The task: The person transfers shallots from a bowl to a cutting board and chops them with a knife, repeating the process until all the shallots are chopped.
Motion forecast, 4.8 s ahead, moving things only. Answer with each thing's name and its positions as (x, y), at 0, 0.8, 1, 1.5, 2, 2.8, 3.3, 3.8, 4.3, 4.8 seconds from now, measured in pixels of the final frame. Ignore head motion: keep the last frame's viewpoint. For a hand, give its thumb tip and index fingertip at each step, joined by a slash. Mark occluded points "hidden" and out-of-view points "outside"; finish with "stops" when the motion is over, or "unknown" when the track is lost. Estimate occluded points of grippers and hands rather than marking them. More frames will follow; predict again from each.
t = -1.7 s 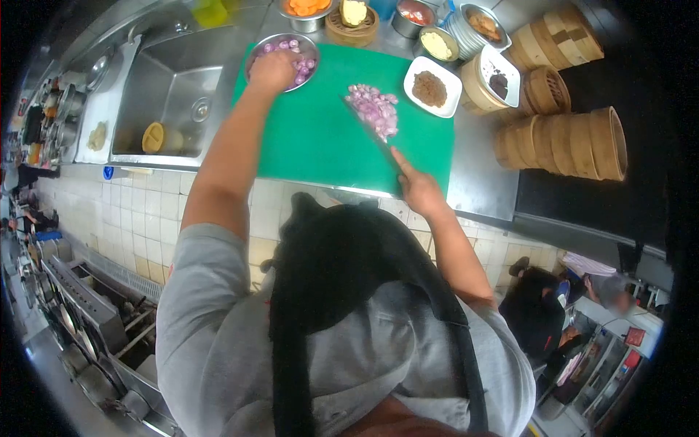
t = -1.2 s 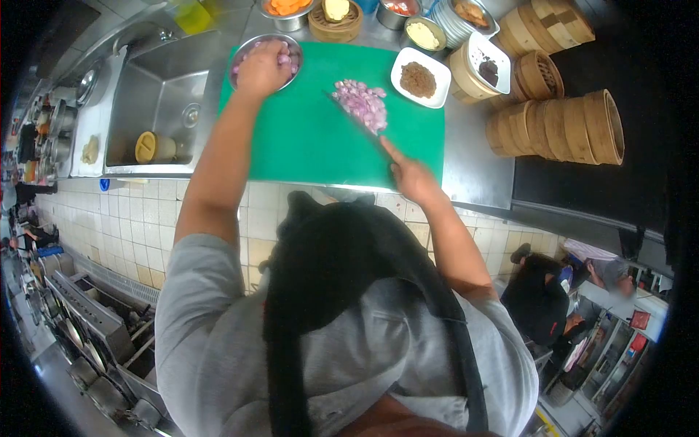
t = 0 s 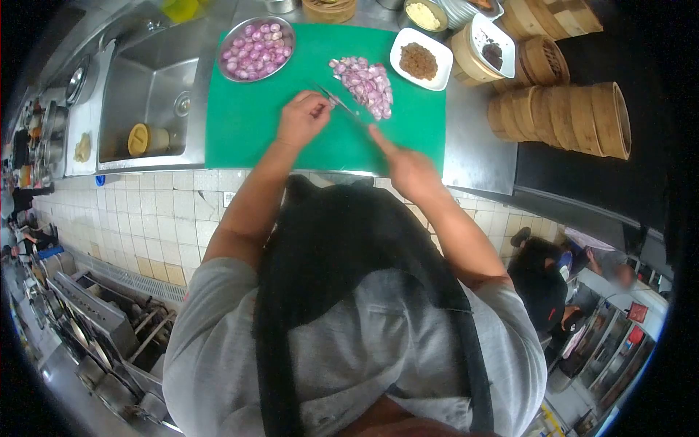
kitchen knife: (352, 114) (351, 120) (351, 117) (350, 117) (347, 119) (352, 119) (349, 119) (359, 116) (359, 114) (370, 114)
left hand: (327, 107)/(326, 104) (327, 107)/(326, 104) (327, 107)/(325, 105) (327, 108)/(324, 106) (327, 107)/(325, 105) (328, 110)/(327, 108) (327, 110)/(328, 108) (330, 110)/(331, 106) (327, 108)/(328, 106) (266, 69)/(267, 58)
right hand: (397, 162)/(373, 126) (391, 162)/(369, 128) (395, 164)/(372, 127) (390, 160)/(371, 128) (382, 162)/(366, 130) (395, 164)/(371, 130) (389, 163)/(368, 129) (397, 162)/(377, 128) (392, 158)/(378, 126) (403, 156)/(393, 125)

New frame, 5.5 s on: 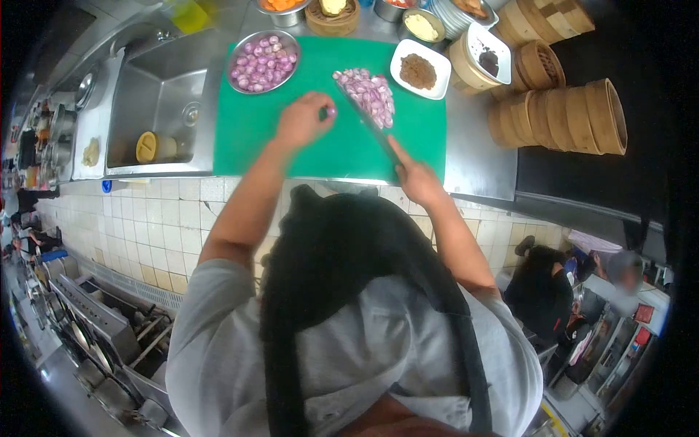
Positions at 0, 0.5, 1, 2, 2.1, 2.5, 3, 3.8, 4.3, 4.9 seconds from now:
kitchen knife: (374, 129) (366, 131) (361, 132) (358, 130) (357, 129) (361, 131) (366, 126) (364, 132) (360, 130) (361, 141)
peeled purple shallot: (331, 111) (337, 118) (338, 115) (336, 116) (335, 116) (337, 118) (344, 118) (343, 119) (342, 120) hidden
left hand: (330, 113)/(330, 106) (336, 121)/(336, 115) (334, 119)/(334, 115) (333, 119)/(333, 116) (332, 119)/(332, 116) (334, 118)/(335, 115) (340, 119)/(341, 117) (340, 119)/(340, 118) (340, 119)/(340, 118) (315, 115)/(316, 112)
right hand: (400, 168)/(391, 137) (396, 172)/(386, 142) (402, 173)/(380, 141) (398, 170)/(374, 138) (398, 169)/(374, 138) (395, 169)/(379, 136) (400, 167)/(384, 136) (401, 172)/(380, 141) (399, 172)/(378, 141) (398, 179)/(383, 150)

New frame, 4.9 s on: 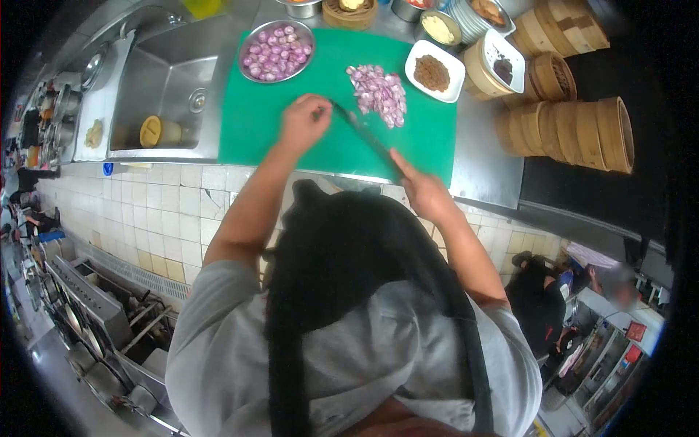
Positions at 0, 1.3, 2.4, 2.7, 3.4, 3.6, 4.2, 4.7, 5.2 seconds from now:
kitchen knife: (371, 139) (382, 128) (370, 133) (368, 134) (365, 133) (374, 131) stops
peeled purple shallot: hidden (292, 50) (344, 116) (344, 117) (343, 118) (347, 118) (352, 116) stops
left hand: (327, 109)/(327, 106) (299, 54)/(294, 50) (344, 121)/(343, 117) (345, 121)/(344, 117) (343, 119)/(342, 117) (346, 119)/(347, 115) stops

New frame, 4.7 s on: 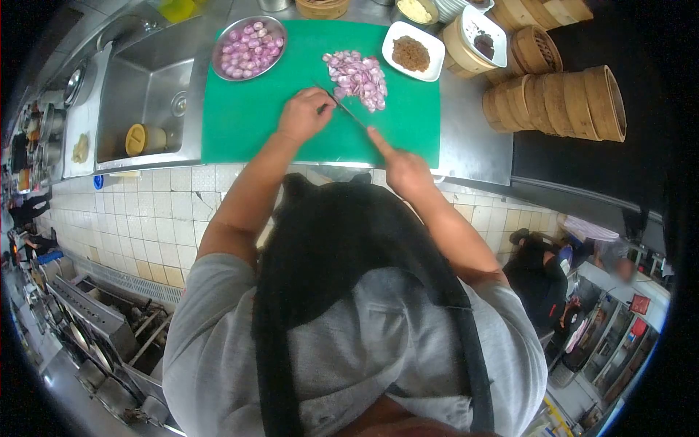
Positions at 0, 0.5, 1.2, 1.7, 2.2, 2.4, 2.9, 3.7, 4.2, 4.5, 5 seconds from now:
peeled purple shallot: hidden hidden hidden hidden hidden hidden (247, 59) (319, 91) (324, 98) stops
left hand: (330, 106)/(331, 104) (329, 106)/(330, 103) (329, 105)/(329, 104) (330, 107)/(332, 104) (330, 106)/(330, 103) (328, 106)/(329, 104) (249, 61)/(248, 51) (318, 91)/(316, 84) (324, 99)/(324, 95) stops
right hand: (396, 164)/(373, 128) (394, 164)/(372, 129) (392, 164)/(369, 128) (393, 156)/(376, 122) (390, 160)/(371, 125) (392, 156)/(376, 121) (400, 152)/(388, 122) (397, 152)/(386, 122) (389, 158)/(374, 127) (398, 159)/(377, 125) (394, 160)/(371, 125)

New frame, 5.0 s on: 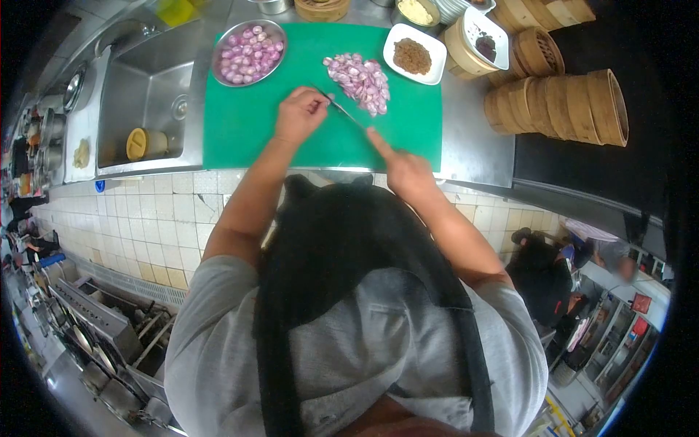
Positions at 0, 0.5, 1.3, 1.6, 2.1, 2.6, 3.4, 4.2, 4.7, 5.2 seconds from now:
right hand: (396, 165)/(372, 130) (395, 163)/(373, 127) (393, 157)/(369, 125) (393, 158)/(367, 124) (393, 156)/(376, 121) (394, 160)/(370, 126) (391, 159)/(367, 123) (394, 158)/(371, 124) (389, 155)/(371, 122) (393, 149)/(379, 117)

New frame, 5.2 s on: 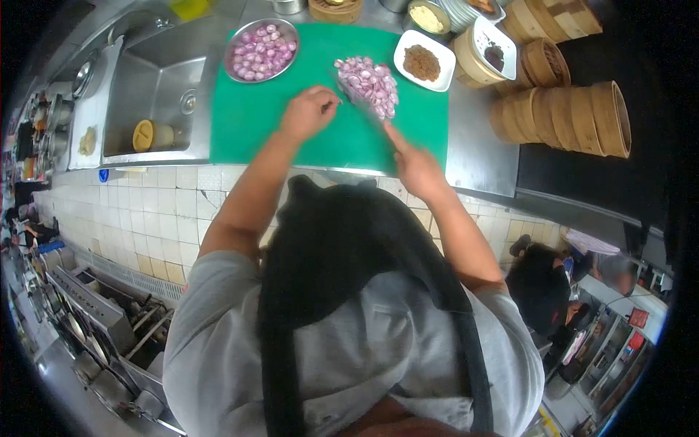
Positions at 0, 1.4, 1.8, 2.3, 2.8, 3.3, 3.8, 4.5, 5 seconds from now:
kitchen knife: (368, 111) (368, 128) (366, 122) (360, 122) (359, 121) (357, 122) (367, 120) (359, 122) (368, 120)
right hand: (399, 153)/(387, 120) (396, 168)/(387, 137) (404, 170)/(388, 136) (401, 170)/(381, 134) (398, 169)/(378, 133) (398, 169)/(376, 132) (403, 167)/(385, 129) (398, 169)/(378, 133) (399, 162)/(387, 131)

